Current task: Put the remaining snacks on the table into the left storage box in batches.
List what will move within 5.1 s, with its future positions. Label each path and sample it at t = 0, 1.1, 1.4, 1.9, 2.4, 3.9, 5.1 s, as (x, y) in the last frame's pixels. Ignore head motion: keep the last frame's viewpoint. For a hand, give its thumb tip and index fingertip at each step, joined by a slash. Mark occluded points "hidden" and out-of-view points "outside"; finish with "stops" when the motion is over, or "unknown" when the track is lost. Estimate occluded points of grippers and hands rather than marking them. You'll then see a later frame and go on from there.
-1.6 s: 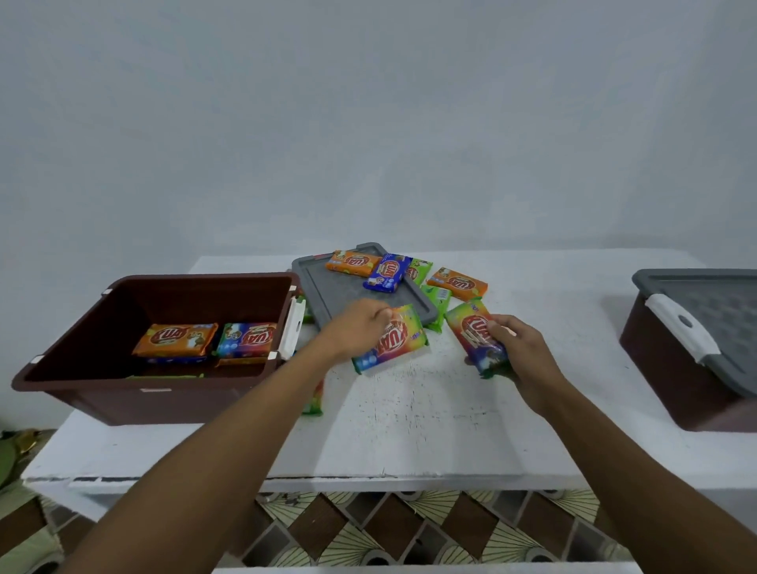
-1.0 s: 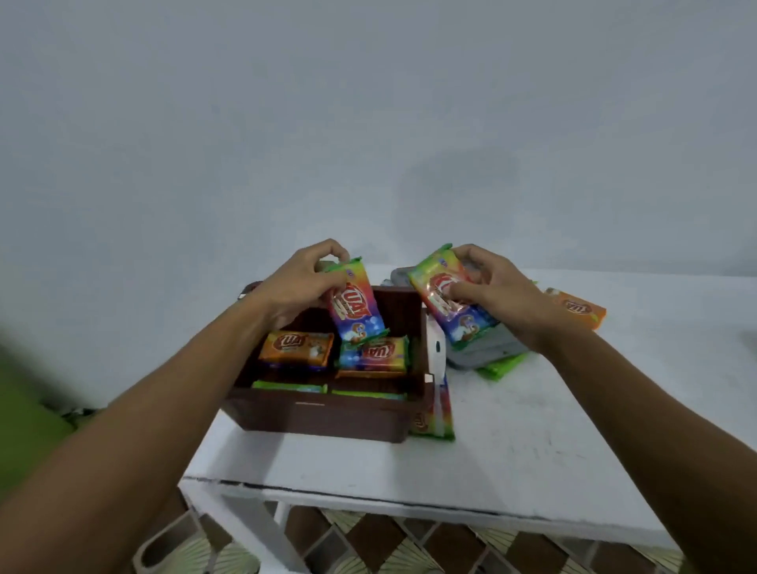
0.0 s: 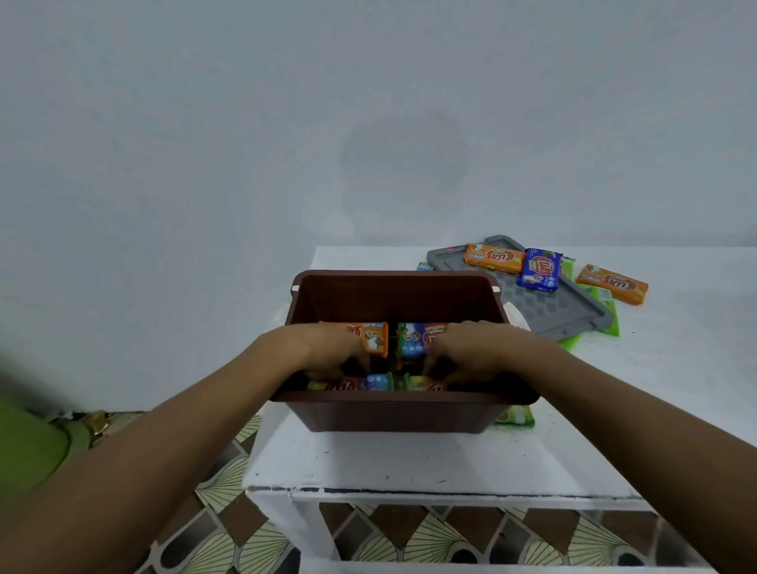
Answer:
rainbow snack packet: (428, 382) (444, 384) stops
rainbow snack packet: (516, 415) (638, 393) (675, 354) (678, 348) (691, 347) (428, 338) (448, 336)
blue snack packet: (541, 269) (541, 269) (541, 269) (546, 265) (567, 298) (360, 336) (354, 331)
left hand: (341, 376)/(369, 369) (603, 325)/(594, 316) (611, 321)/(594, 313) (583, 292)/(558, 268) (586, 295)/(571, 281) (354, 350)/(353, 313) (576, 292)/(561, 285)
right hand: (442, 379)/(421, 372) (651, 429)/(645, 384) (718, 347)/(701, 349) (691, 357)/(701, 332) (696, 354)/(719, 325) (439, 337)/(422, 311) (603, 375)/(583, 351)

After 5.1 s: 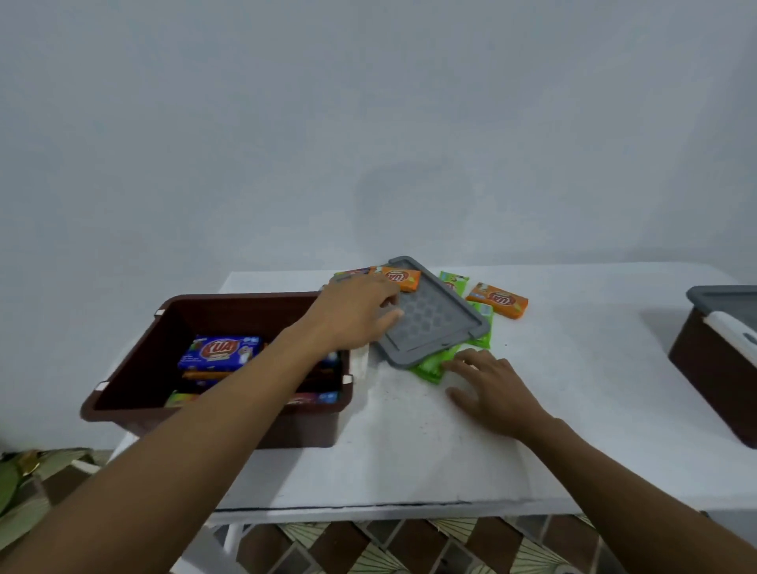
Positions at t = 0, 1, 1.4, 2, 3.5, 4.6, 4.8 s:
green snack packet: (435, 366) (458, 370) (459, 366) (449, 361) (192, 399) stops
green snack packet: (481, 323) (481, 324) (510, 354) (519, 355) (297, 399) stops
left hand: (402, 308)/(394, 302) (473, 401)/(459, 370) (458, 380)/(454, 364) (452, 340)/(445, 348) (253, 351)/(254, 353) (436, 297)/(413, 282) (445, 302)/(427, 302)
right hand: (450, 386)/(444, 364) (493, 351)/(488, 307) (519, 375)/(515, 347) (536, 328)/(520, 338) (306, 336)/(304, 339) (514, 300)/(511, 314) (527, 323)/(505, 305)

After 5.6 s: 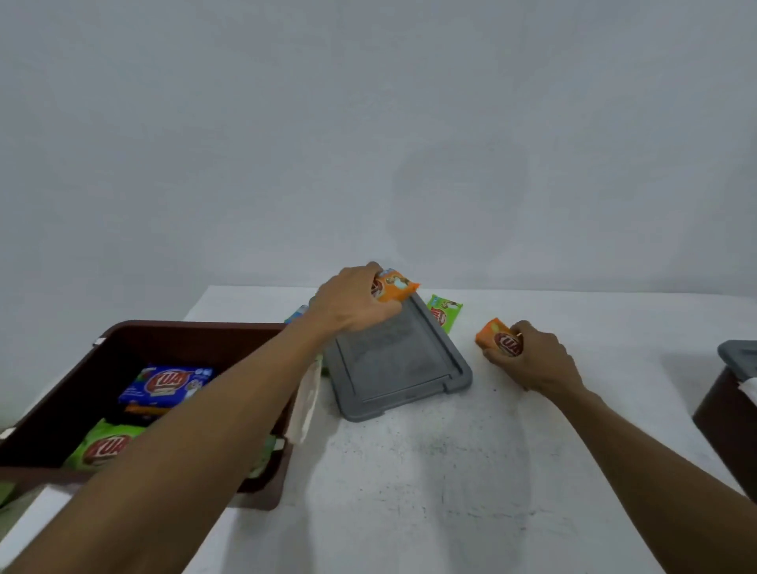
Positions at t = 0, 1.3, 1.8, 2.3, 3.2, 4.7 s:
orange snack packet: (388, 288) (172, 382) stops
orange snack packet: (503, 341) (259, 382) stops
green snack packet: (323, 356) (323, 356) (323, 356) (323, 356) (344, 345) (133, 433)
green snack packet: (441, 314) (441, 314) (441, 314) (441, 314) (434, 320) (235, 441)
gray plastic box lid: (389, 353) (389, 353) (434, 367) (554, 400) (552, 386) (552, 386)
left hand: (401, 304)/(386, 276) (183, 397)/(181, 360) (240, 331)/(249, 313) (394, 324)/(395, 309) (361, 356)/(364, 331) (158, 420)/(166, 415)
right hand: (483, 349)/(510, 336) (288, 306)/(287, 319) (396, 395)/(396, 362) (491, 387)/(513, 381) (453, 328)/(419, 309) (199, 444)/(220, 433)

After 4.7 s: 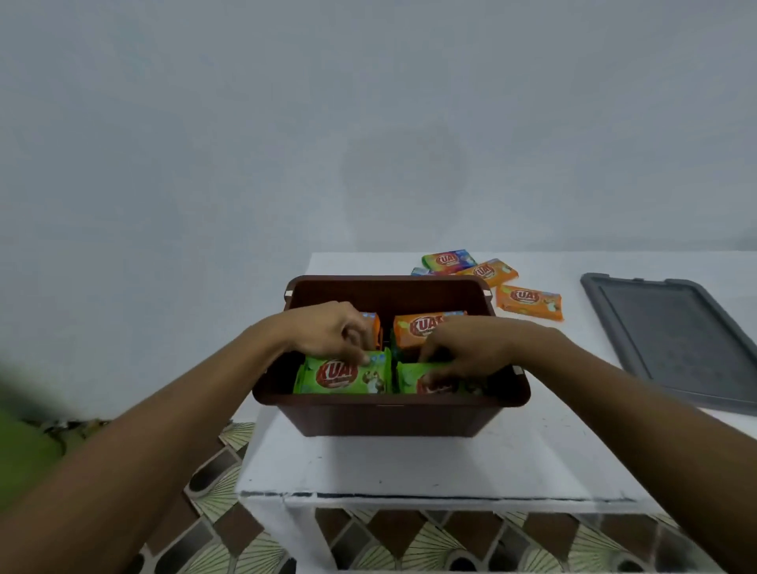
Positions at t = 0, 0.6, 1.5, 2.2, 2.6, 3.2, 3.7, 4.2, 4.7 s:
rainbow snack packet: (421, 271) (421, 271) (441, 284) (393, 227) (346, 213) (363, 310) (354, 321) (357, 320) (347, 319)
rainbow snack packet: (448, 260) (448, 260) (451, 259) (454, 231) (445, 254) (425, 320) (425, 321) (431, 322) (431, 322)
left hand: (371, 361)/(369, 357) (393, 312)/(386, 316) (418, 292)/(441, 267) (393, 212)/(382, 216) (359, 195)/(323, 175) (372, 321)/(391, 279) (357, 344)/(374, 297) (389, 313)/(374, 298) (517, 253)/(506, 250)
right hand: (420, 378)/(420, 372) (442, 314)/(438, 317) (465, 255)/(457, 245) (450, 243)/(452, 215) (441, 276)/(438, 229) (422, 333)/(414, 294) (424, 337)/(424, 305) (472, 272)/(472, 280) (555, 330)/(548, 300)

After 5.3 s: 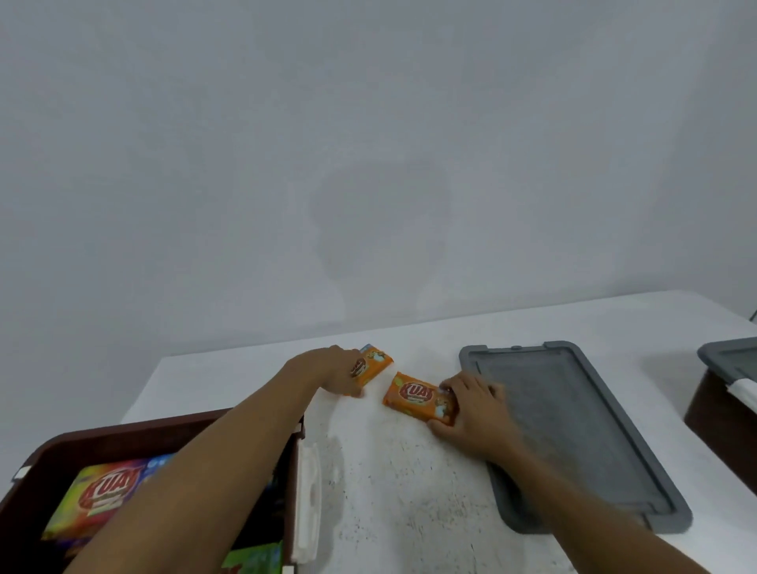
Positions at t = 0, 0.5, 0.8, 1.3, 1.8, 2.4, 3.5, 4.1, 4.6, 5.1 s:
rainbow snack packet: (112, 491) (112, 491) (112, 491) (112, 491) (112, 491) (112, 491) (112, 491) (118, 505) (130, 500) (143, 494)
orange snack packet: (365, 366) (376, 376) (377, 370) (339, 339) (186, 402) outside outside outside stops
orange snack packet: (420, 398) (430, 393) (435, 392) (430, 361) (330, 371) (226, 562) (224, 571) (241, 569) stops
left hand: (366, 391)/(355, 357) (359, 405)/(371, 351) (365, 396)/(371, 360) (345, 373)/(341, 314) (190, 449)/(192, 365) outside/(88, 568) (120, 566)/(158, 571) (122, 529)/(167, 480) (130, 537)/(168, 490) (154, 525)/(193, 496)
right hand: (428, 418)/(440, 386) (436, 419)/(443, 373) (438, 418)/(446, 375) (441, 399)/(439, 355) (333, 424)/(335, 359) (223, 562)/(231, 545) outside/(156, 566) (186, 513)/(165, 488) (199, 511)/(182, 476) (208, 510)/(183, 487)

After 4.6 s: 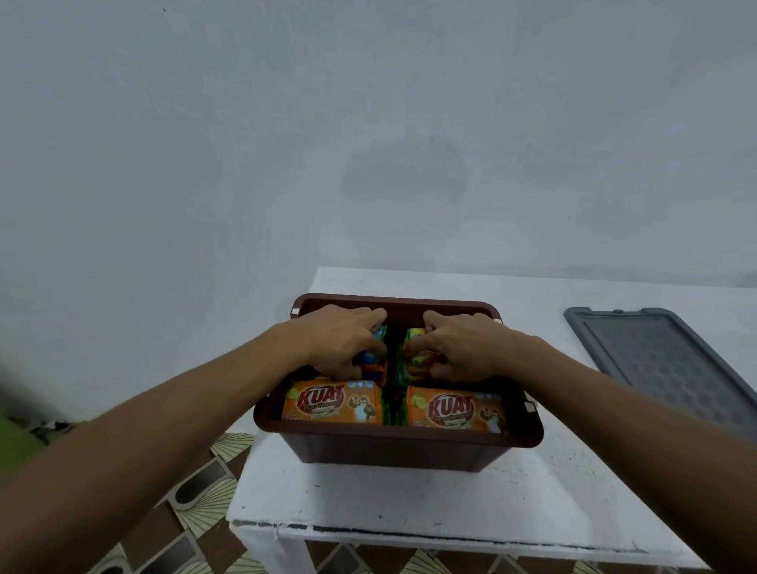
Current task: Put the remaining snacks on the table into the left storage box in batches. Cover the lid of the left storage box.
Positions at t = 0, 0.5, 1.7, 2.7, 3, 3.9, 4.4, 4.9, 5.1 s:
rainbow snack packet: (361, 350) (363, 350) (472, 328) (472, 328) (472, 328) (472, 328) (472, 328) hidden hidden
rainbow snack packet: (428, 352) (426, 352) (552, 335) (552, 335) (552, 335) (552, 335) (552, 335) hidden hidden
gray plastic box lid: (668, 369) (668, 369) (668, 369) (668, 369) (668, 369) (656, 384) (641, 313) (526, 347) (525, 349)
brown plastic storage box: (397, 381) (397, 381) (401, 383) (554, 381) stops
left hand: (369, 373)/(386, 350) (378, 371)/(399, 361) (341, 320)/(338, 301) (510, 358)/(486, 367) (507, 364)/(489, 380) (697, 368)/(659, 356) (669, 298)/(619, 268) (524, 323)/(503, 299) (511, 327)/(481, 301)
right hand: (422, 365)/(400, 341) (428, 366)/(400, 349) (490, 339)/(495, 302) (574, 350)/(558, 347) (570, 367)/(561, 373) outside outside (668, 311)/(669, 296) (645, 327)/(658, 303)

